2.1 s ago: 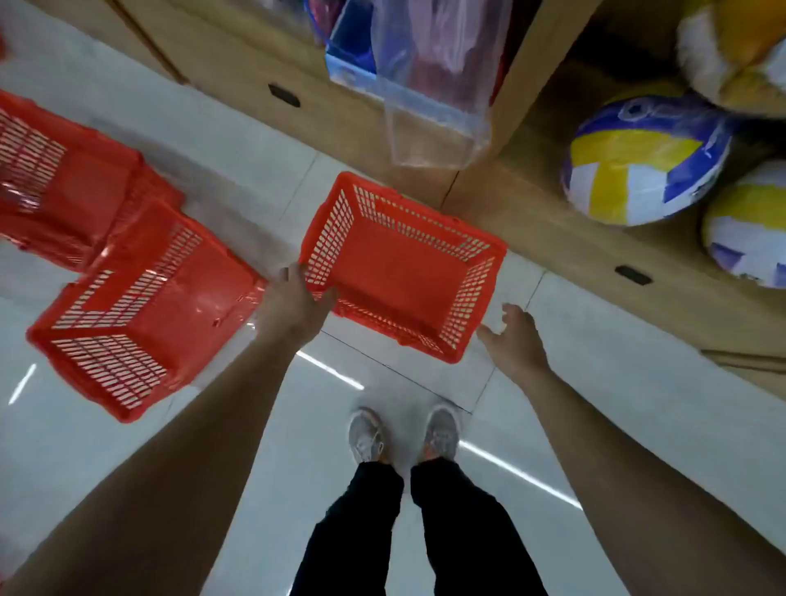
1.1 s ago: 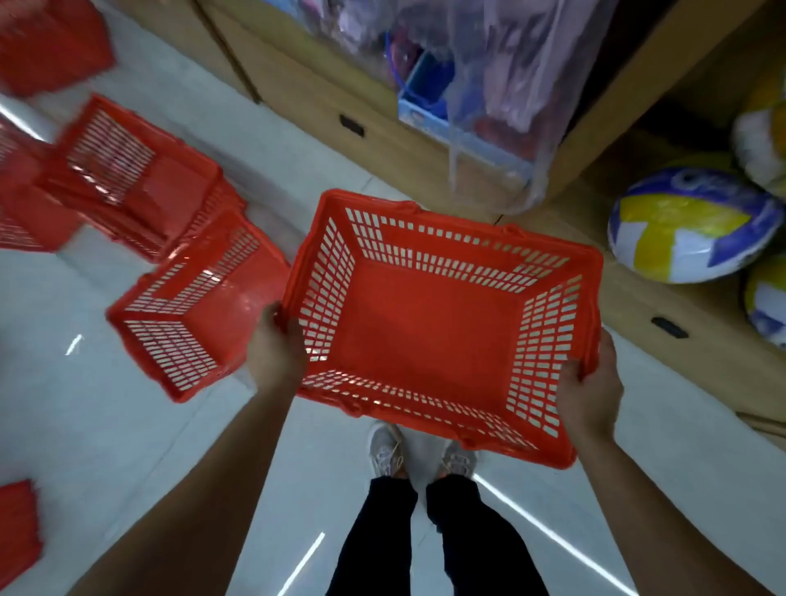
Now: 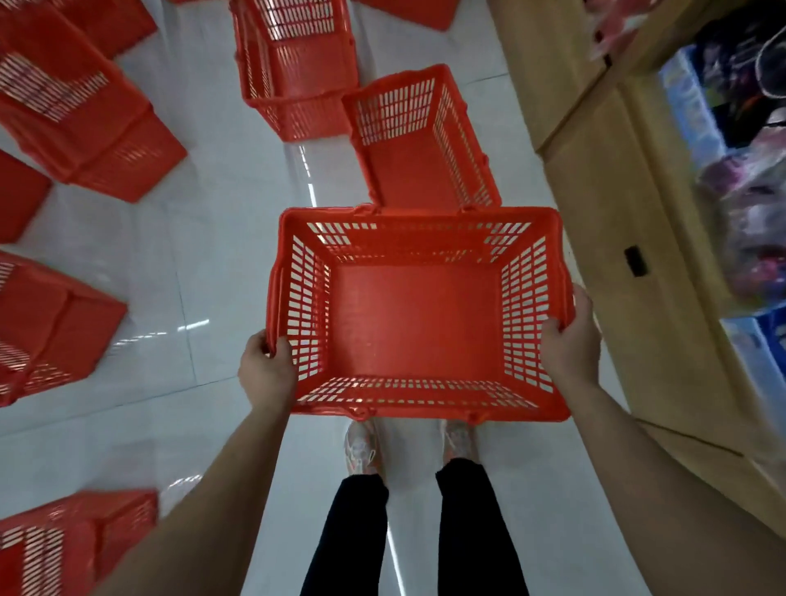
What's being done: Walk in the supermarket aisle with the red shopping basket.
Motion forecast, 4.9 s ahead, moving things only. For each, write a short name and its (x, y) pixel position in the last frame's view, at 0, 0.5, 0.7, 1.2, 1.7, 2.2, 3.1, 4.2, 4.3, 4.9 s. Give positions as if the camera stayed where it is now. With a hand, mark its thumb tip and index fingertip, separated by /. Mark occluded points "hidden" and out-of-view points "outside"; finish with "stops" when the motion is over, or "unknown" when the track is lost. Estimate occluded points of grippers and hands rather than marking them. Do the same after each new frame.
red shopping basket: (418, 316) (406, 306) (406, 307) (389, 315) (87, 301) outside outside outside outside outside
left hand: (277, 333)/(272, 331) (322, 328)/(296, 321) (324, 318)/(299, 314) (290, 332)/(282, 332) outside outside outside outside outside outside
right hand: (554, 314)/(568, 285) (492, 308)/(506, 287) (482, 303)/(498, 290) (481, 305)/(492, 279) (266, 181)/(271, 120) outside outside outside outside outside

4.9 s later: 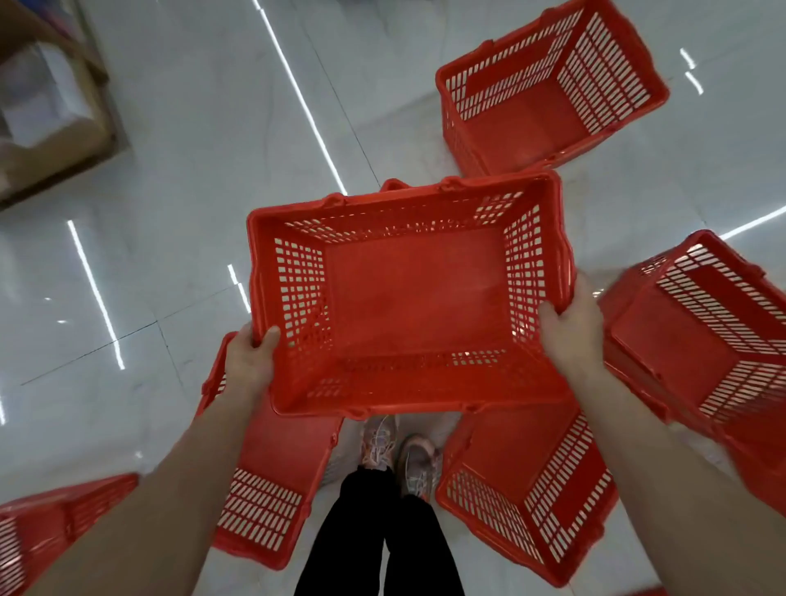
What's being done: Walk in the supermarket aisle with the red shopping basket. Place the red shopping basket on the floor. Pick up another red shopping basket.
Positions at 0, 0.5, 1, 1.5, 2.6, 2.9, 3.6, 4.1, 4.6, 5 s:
red shopping basket: (411, 297) (408, 305) (355, 284) (367, 302) (375, 262) stops
red shopping basket: (59, 535) (59, 535) (59, 535) (59, 535) (59, 535) (59, 535) (59, 535) (69, 540) (5, 593) outside
left hand: (277, 328)/(275, 323) (330, 419)/(323, 419) (273, 379)/(268, 379) (287, 381)/(281, 367) outside unknown
right hand: (546, 303)/(555, 270) (467, 194)/(458, 164) (422, 201)/(416, 176) (435, 271)/(441, 248) outside outside outside (47, 589)/(80, 559) outside outside

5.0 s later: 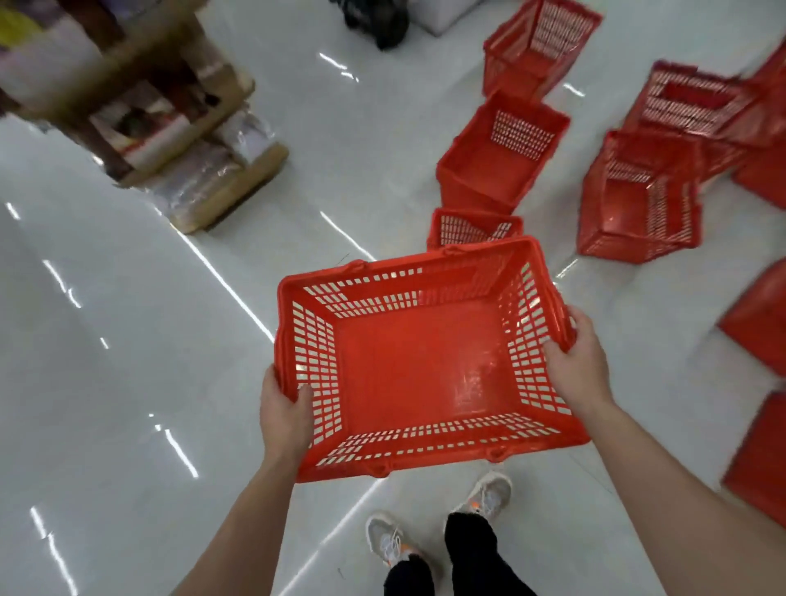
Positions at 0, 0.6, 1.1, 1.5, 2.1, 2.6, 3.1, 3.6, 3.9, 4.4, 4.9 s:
red shopping basket: (424, 362) (614, 218) (620, 108) (547, 116) (498, 160) (494, 172) (493, 161) (493, 161) (493, 161) (493, 161) hidden
red shopping basket: (474, 230) (474, 230) (474, 230) (474, 230) (474, 230) (474, 230) (474, 230) (477, 254) (471, 271) (477, 248) (517, 119)
left hand: (309, 372)/(287, 361) (546, 148)/(501, 141) (573, 33)/(544, 38) (525, 69)/(498, 80) (492, 148)/(482, 146) (490, 166)/(474, 165) (504, 223)/(481, 236) (479, 309)/(466, 333) (471, 317)/(460, 337) (474, 296)/(458, 320) (488, 144)/(470, 151)
right hand: (546, 341)/(559, 307) outside outside outside (563, 54)/(555, 49) (543, 85)/(541, 78) (525, 146)/(514, 137) (483, 218)/(471, 205) (479, 231)/(470, 209) (491, 185)/(478, 166) (568, 41)/(559, 28)

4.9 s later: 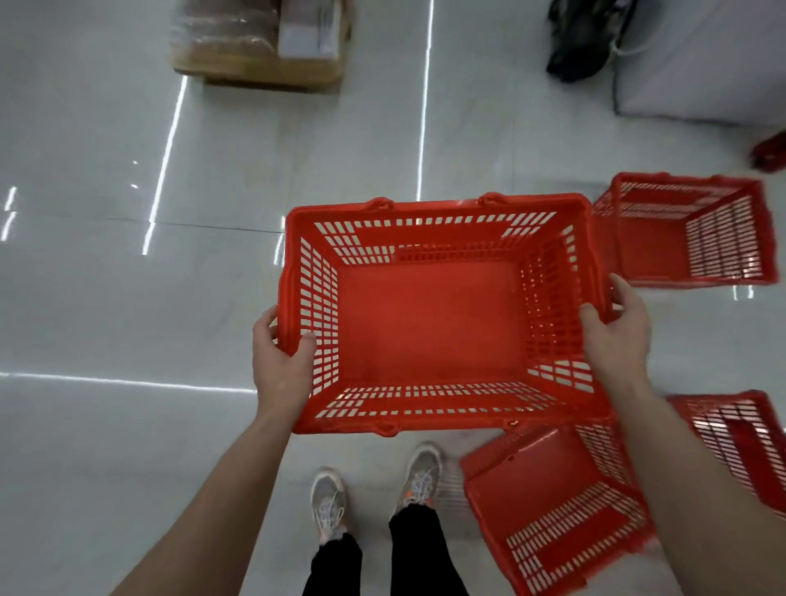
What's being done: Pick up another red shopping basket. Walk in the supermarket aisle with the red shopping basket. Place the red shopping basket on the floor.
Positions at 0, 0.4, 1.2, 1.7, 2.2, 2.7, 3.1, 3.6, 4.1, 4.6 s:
red shopping basket: (442, 316) (502, 291) (475, 283) (475, 283) (475, 283) (475, 283) (475, 283) hidden hidden hidden
red shopping basket: (559, 504) (559, 504) (559, 504) (559, 504) (547, 469) (543, 481) (563, 443) (517, 307) (491, 309) (504, 302)
left hand: (311, 323)/(282, 307) (424, 295)/(398, 277) (495, 362)/(482, 332) (533, 499)/(530, 455) (526, 469)/(521, 440) (522, 470)/(530, 456) (543, 420)/(555, 393) (503, 205)/(520, 195) (478, 223)/(492, 217) (484, 344)/(499, 315)
right hand: (586, 305)/(604, 276) (648, 282)/(666, 258) (612, 377)/(624, 372) outside (574, 575)/(587, 580) outside/(592, 594) outside (552, 411)/(563, 403) (494, 374)/(505, 373) (510, 444)/(527, 462)

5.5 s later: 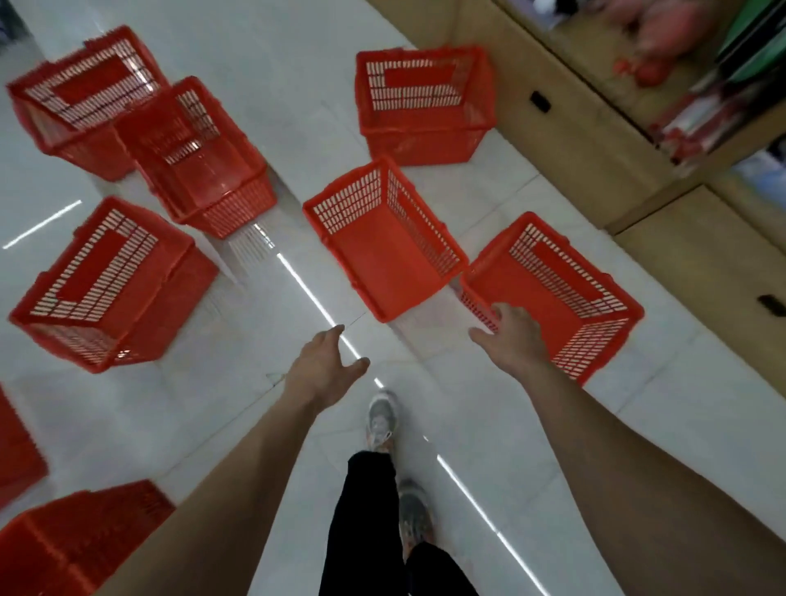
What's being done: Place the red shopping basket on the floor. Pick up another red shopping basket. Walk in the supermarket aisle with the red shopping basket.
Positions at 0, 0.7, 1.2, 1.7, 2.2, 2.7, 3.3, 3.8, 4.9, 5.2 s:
red shopping basket: (553, 299) (553, 299) (555, 300) (594, 232) (355, 393) outside outside outside (122, 578) (122, 578)
left hand: (367, 356)/(337, 322) (507, 271)/(505, 252) (503, 255)/(500, 240) (496, 205)/(477, 188) outside outside outside outside outside outside
right hand: (467, 330)/(490, 312) (583, 346)/(609, 353) (624, 343)/(626, 349) (765, 223)/(762, 225) (522, 256)/(510, 245) outside outside outside outside outside

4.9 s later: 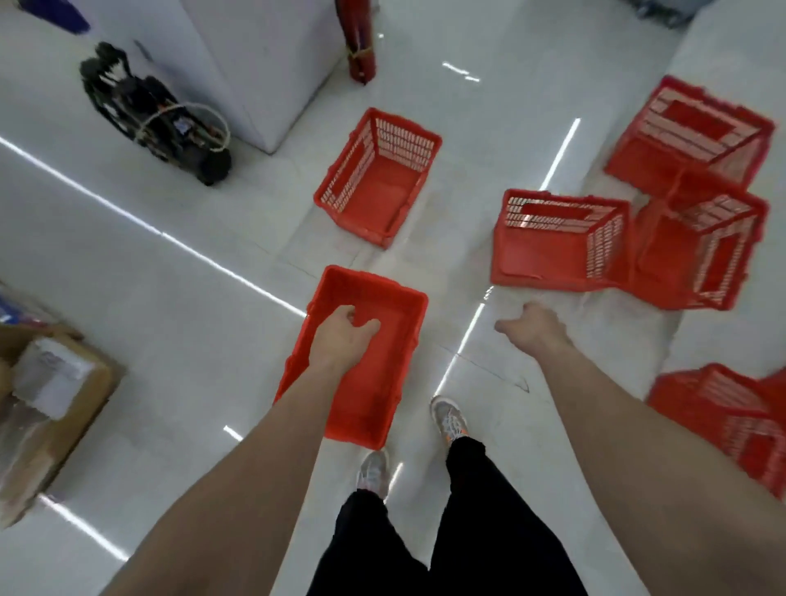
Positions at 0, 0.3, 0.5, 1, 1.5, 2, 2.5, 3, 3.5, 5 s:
red shopping basket: (718, 418) (718, 418) (718, 418) (718, 418) (718, 418) (718, 418) (711, 452) outside outside (352, 343)
left hand: (376, 320)/(350, 307) (500, 360)/(477, 321) (619, 447)/(596, 393) outside outside outside (776, 392)/(769, 386) outside outside (315, 446)/(303, 452)
right hand: (496, 323)/(525, 312) (619, 443)/(654, 450) (724, 589)/outside outside outside (771, 535)/(770, 561) (746, 533)/(749, 538) outside outside (356, 254)/(358, 245)

